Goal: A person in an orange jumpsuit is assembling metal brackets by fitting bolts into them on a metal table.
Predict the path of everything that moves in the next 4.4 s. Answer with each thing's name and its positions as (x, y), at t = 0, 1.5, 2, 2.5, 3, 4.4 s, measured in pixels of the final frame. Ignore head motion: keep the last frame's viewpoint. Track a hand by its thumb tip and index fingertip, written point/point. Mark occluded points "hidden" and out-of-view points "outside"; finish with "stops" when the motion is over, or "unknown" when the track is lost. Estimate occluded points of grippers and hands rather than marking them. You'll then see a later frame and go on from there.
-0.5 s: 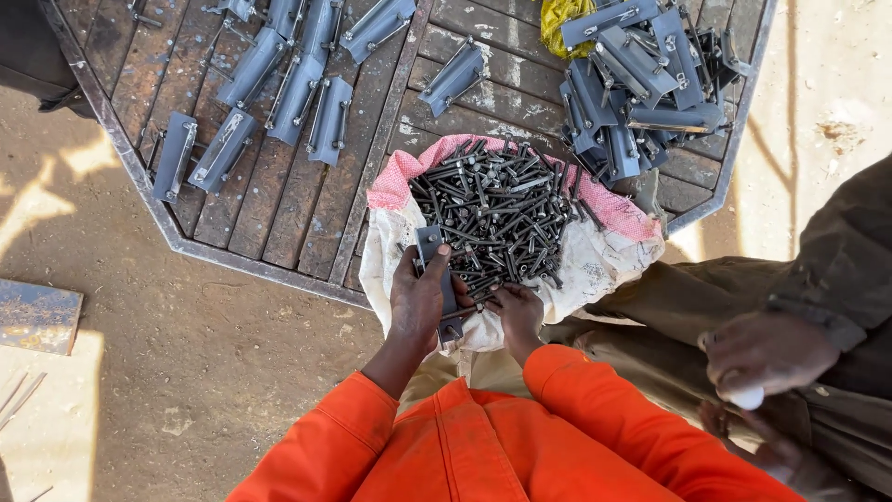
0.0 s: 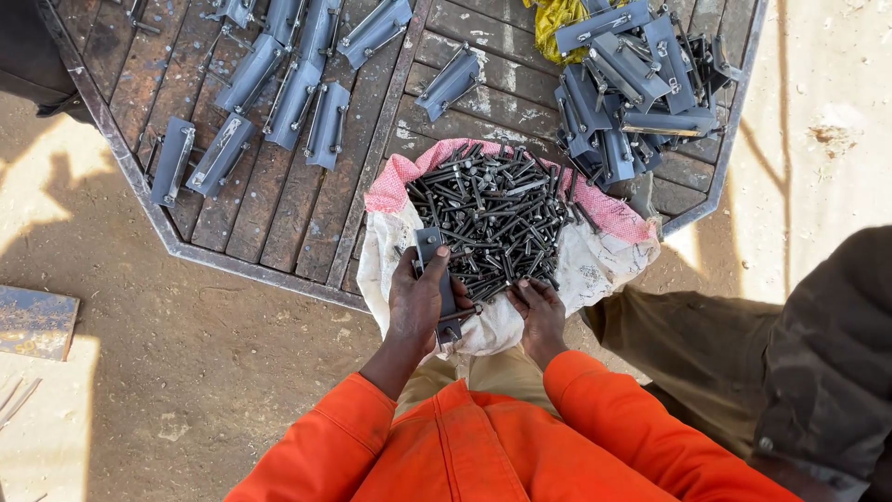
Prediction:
gray metal bracket: (438, 282) (490, 235) (499, 229) (506, 226) stops
left hand: (444, 247)/(442, 254) (501, 254)/(463, 219) (503, 248)/(471, 209) (515, 242)/(481, 208) (513, 243)/(481, 211) (516, 244)/(494, 209)
right hand: (522, 282)/(526, 284) (526, 209)/(520, 243) (540, 221)/(522, 234) (545, 234)/(533, 213) (545, 184)/(536, 227) (545, 196)/(540, 242)

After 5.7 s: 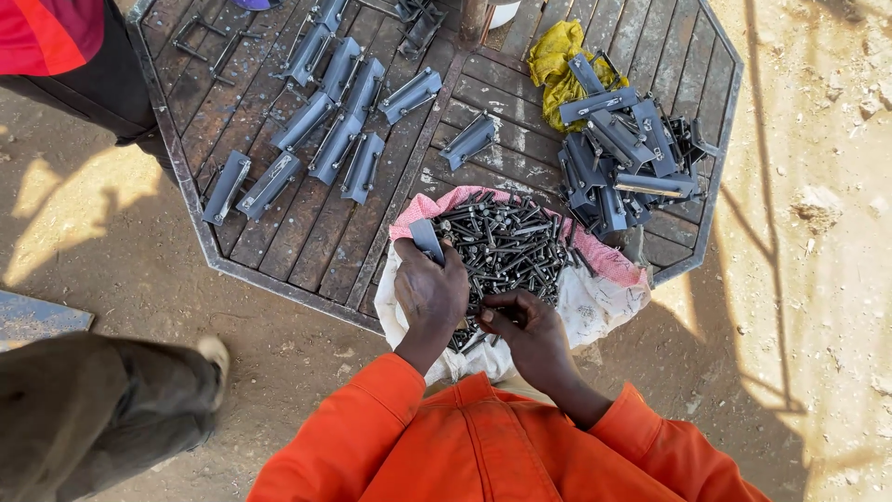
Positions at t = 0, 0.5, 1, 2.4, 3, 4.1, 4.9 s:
gray metal bracket: (429, 245) (456, 242) (495, 239) (529, 236) (538, 222) (611, 170) (699, 100)
left hand: (446, 246)/(423, 251) (473, 244)/(448, 248) (503, 238)/(479, 238) (544, 224)/(521, 228) (555, 214)/(532, 221) (628, 168)/(606, 169) (709, 119)/(695, 85)
right hand: (488, 312)/(484, 301) (504, 311)/(502, 301) (535, 290)/(542, 315) (597, 285)/(593, 288) (585, 273)/(590, 286) (637, 212)/(628, 249) (728, 237)/(704, 252)

